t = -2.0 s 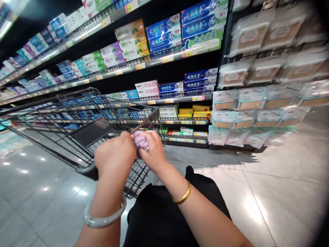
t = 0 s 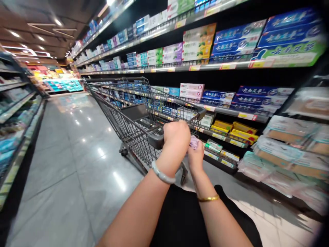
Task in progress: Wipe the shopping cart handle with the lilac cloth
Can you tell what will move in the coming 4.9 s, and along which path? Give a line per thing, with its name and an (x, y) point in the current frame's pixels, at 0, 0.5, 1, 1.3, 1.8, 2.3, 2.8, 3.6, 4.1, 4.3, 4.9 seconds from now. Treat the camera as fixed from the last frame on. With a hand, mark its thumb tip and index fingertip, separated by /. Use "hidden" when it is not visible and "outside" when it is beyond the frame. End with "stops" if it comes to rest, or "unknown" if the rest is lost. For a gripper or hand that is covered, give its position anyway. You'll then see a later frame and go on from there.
black wire shopping cart: (144, 123) (141, 119) (148, 117) (150, 112) (153, 114) (154, 116) (153, 116) (154, 114) (158, 118) (162, 121) (167, 121)
lilac cloth: (194, 143) (192, 142) (188, 137) (190, 134) (182, 131) (191, 138) (190, 143) (191, 138) (204, 130) (208, 137) (208, 132)
left hand: (182, 127)/(180, 128) (183, 126)/(181, 127) (173, 132)/(166, 135) (174, 130)/(165, 135) (177, 128)/(168, 133) (181, 128)/(171, 133) (181, 128)/(170, 133) (186, 125)/(176, 130) (200, 126)/(190, 129) (210, 126)/(199, 125) (209, 130)/(194, 132)
right hand: (186, 144)/(189, 138) (186, 145)/(189, 139) (186, 141)/(188, 132) (186, 139)/(188, 130) (183, 140)/(184, 129) (187, 144)/(188, 135) (187, 144)/(190, 136) (189, 143)/(190, 134) (201, 138)/(204, 129) (205, 139)/(207, 131) (206, 140)/(207, 129)

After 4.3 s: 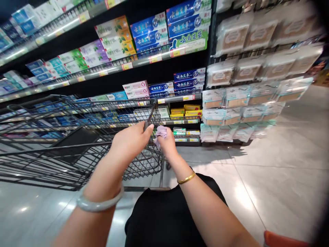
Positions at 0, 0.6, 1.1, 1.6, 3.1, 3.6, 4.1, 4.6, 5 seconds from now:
black wire shopping cart: (90, 148) (96, 145) (106, 142) (103, 140) (114, 135) (109, 140) (105, 139) (104, 140) (101, 137)
lilac cloth: (160, 133) (158, 129) (164, 129) (166, 137) hidden (168, 129) (174, 124) (171, 127) (144, 134)
left hand: (150, 126)/(145, 127) (151, 130)/(141, 137) (156, 125)/(149, 128) (156, 125)/(152, 127) (149, 120)/(146, 117) (144, 120)/(142, 122) (147, 121)/(147, 122) (134, 121)/(135, 124) (137, 121)/(137, 123)
right hand: (158, 137)/(158, 128) (159, 137)/(156, 127) (163, 135)/(161, 128) (166, 141)/(163, 133) unknown

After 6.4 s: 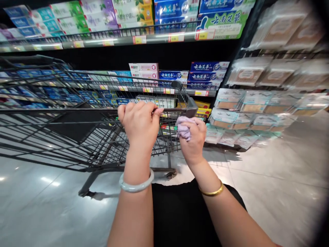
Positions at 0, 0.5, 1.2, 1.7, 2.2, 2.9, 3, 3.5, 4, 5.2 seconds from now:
black wire shopping cart: (105, 123) (112, 125) (105, 125) (96, 126) (91, 127) (91, 127) (92, 128) (94, 128) (96, 128) (97, 124)
lilac cloth: (185, 127) (169, 135) (165, 132) (152, 141) (146, 141) (148, 152) (148, 152) (155, 146) (156, 148) (172, 126)
left hand: (162, 109)/(156, 113) (164, 111)/(159, 114) (133, 117)/(129, 103) (127, 112)/(124, 112) (133, 113)/(126, 112) (136, 113)/(129, 113) stops
right hand: (179, 135)/(174, 128) (170, 138)/(166, 132) (162, 139)/(156, 132) (148, 143)/(139, 141) (140, 145)/(133, 143) (133, 156)/(132, 155) (133, 156)/(132, 155) (142, 155)/(140, 153) (143, 152)/(141, 152) (170, 131)/(163, 128)

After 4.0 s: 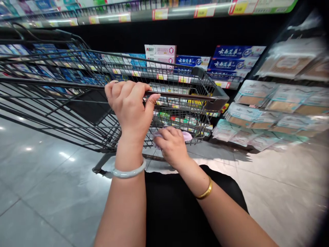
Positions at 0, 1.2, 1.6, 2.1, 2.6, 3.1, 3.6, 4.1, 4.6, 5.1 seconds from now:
lilac cloth: (172, 136) (197, 113) (210, 109) (188, 112) (185, 120) (202, 116) (194, 119) (185, 125) (185, 121) (200, 117)
right hand: (158, 138)/(156, 137) (193, 119)/(187, 113) (197, 115)/(196, 109) (187, 114)/(183, 108) (190, 121)/(184, 116) (196, 121)/(192, 113) (191, 124)/(188, 117) (184, 127)/(177, 122) (186, 121)/(181, 116) unknown

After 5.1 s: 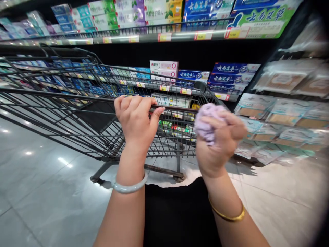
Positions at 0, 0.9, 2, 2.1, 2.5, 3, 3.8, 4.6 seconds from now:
black wire shopping cart: (121, 115) (129, 126) (89, 144) (85, 141) (90, 134) (100, 123) (101, 127) (101, 127)
lilac cloth: (198, 130) (228, 123) (169, 123) (185, 117) (188, 105) (182, 107) (170, 118) (167, 121)
left hand: (165, 108)/(158, 107) (182, 115)/(176, 115) (157, 110)/(150, 120) (158, 109)/(152, 118) (158, 105)/(161, 104) (143, 105)/(145, 102) (146, 106)/(148, 101) (153, 107)/(150, 101)

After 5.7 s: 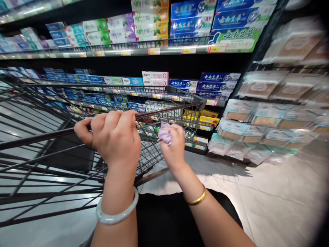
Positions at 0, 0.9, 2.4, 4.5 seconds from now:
black wire shopping cart: (95, 144) (97, 145) (102, 144) (97, 144)
lilac cloth: (165, 133) (165, 137) (165, 138) (164, 144)
left hand: (133, 120)/(139, 115) (134, 119)/(140, 116) (139, 119)/(141, 114) (135, 118)/(136, 108)
right hand: (165, 140)/(162, 131) (167, 142)/(163, 135) (165, 145)/(160, 139) (163, 140)/(168, 137)

